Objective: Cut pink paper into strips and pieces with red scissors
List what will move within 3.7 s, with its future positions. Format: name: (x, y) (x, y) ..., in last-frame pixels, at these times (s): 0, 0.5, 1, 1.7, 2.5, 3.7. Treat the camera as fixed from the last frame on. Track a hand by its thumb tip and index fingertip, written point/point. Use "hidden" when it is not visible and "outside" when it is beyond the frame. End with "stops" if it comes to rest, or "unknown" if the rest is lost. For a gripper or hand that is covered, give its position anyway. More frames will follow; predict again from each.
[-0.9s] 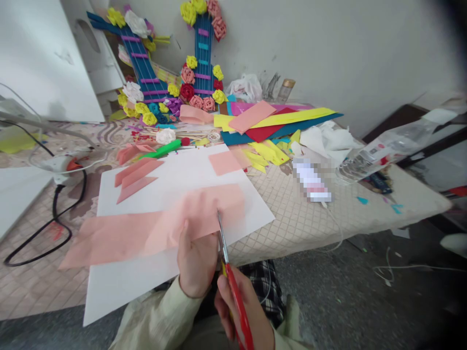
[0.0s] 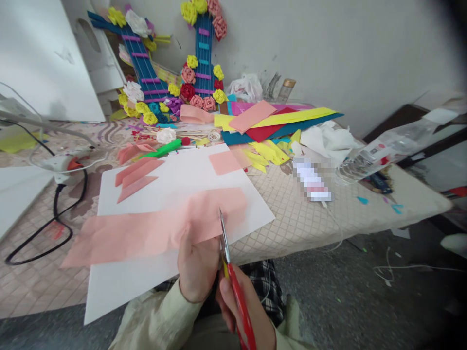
left hand: (189, 221)/(201, 203) (190, 223)/(201, 203) (190, 223)/(204, 204) (190, 223)/(207, 205) (191, 222)/(211, 203) (196, 225)/(214, 205)

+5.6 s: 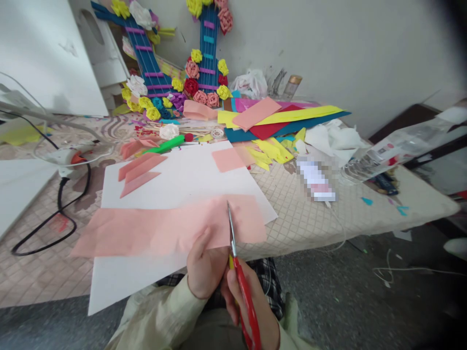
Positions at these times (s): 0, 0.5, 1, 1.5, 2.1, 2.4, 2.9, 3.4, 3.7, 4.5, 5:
red and yellow scissors: (236, 262) (235, 263) (237, 262) (238, 260) (238, 260) (238, 260) (238, 259) (238, 256) (240, 253) (238, 251) (239, 249)
right hand: (226, 267)/(225, 283) (225, 269)/(224, 283) (228, 267)/(226, 281) (228, 268)/(224, 280) (228, 266)/(225, 280) (228, 267)/(226, 280) (228, 265)/(229, 280) (233, 258)/(229, 278) (232, 256)/(229, 276) stops

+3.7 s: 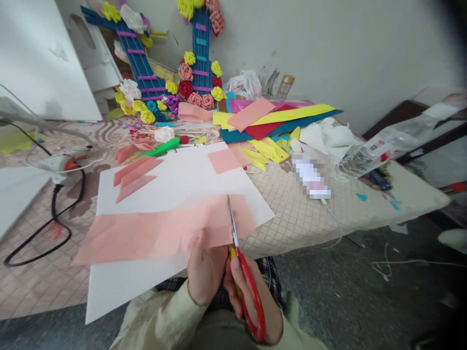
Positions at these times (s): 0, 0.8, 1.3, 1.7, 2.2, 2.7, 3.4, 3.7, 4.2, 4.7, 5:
red and yellow scissors: (238, 254) (236, 252) (237, 250) (240, 241) (256, 236) (245, 198) (270, 180) (253, 202) (292, 208) (258, 270) (301, 231)
long pink paper strip: (168, 232) (168, 233) (167, 233) (159, 228) (139, 237) (112, 248) (145, 239) (158, 235) (162, 224) (158, 227) (153, 231)
small pink paper square: hidden hidden hidden (248, 209) (224, 202) (212, 207) (231, 175) stops
left hand: (202, 225)/(223, 206) (203, 224)/(223, 206) (204, 225)/(222, 207) (205, 214)/(226, 201) unknown
right hand: (230, 257)/(228, 277) (230, 256)/(227, 276) (230, 254)/(225, 274) (235, 236)/(227, 258) (260, 212)/(245, 247) (242, 189)/(236, 210) (261, 176)/(254, 192) (228, 216)/(244, 214) (269, 207)/(272, 216) (256, 282)/(248, 290) (287, 224)/(273, 236)

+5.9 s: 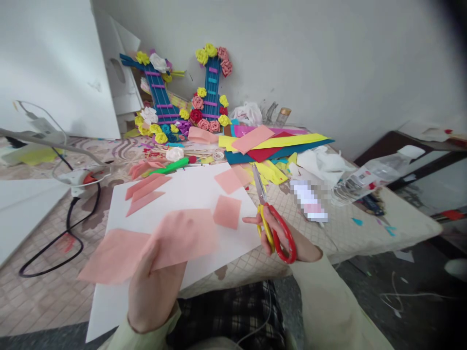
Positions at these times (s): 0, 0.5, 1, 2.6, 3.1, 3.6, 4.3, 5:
red and yellow scissors: (267, 214) (257, 216) (260, 220) (278, 219) (257, 298) (244, 304) (226, 313) (227, 311)
long pink paper strip: (150, 249) (153, 246) (172, 238) (180, 240) (181, 240) (181, 245) (181, 245) (184, 243)
small pink paper square: (227, 212) (225, 221) (226, 229) (232, 234) stops
left hand: (155, 242)/(165, 218) (158, 239)/(169, 217) (191, 227)/(201, 214) (205, 228)/(211, 218) (203, 228)/(211, 217) (198, 234)/(206, 219) (194, 237)/(202, 218) (196, 233)/(207, 215)
right hand: (262, 208)/(258, 224) (250, 215)/(248, 229) (255, 219)/(253, 235) (274, 214)/(271, 230) (251, 304)/(238, 323) unknown

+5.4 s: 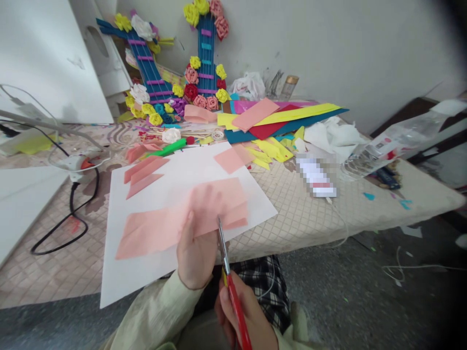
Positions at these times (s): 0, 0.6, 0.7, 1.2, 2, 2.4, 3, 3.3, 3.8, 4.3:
long pink paper strip: (182, 220) (183, 221) (183, 220) (184, 223) (187, 225) stops
left hand: (194, 210)/(205, 192) (197, 211)/(208, 196) (198, 212)/(208, 197) (198, 215)/(207, 202) (199, 218)/(209, 201) (199, 219)/(213, 204) (202, 217)/(213, 203) (200, 217)/(212, 201) (206, 220)/(216, 204) (203, 219)/(213, 208)

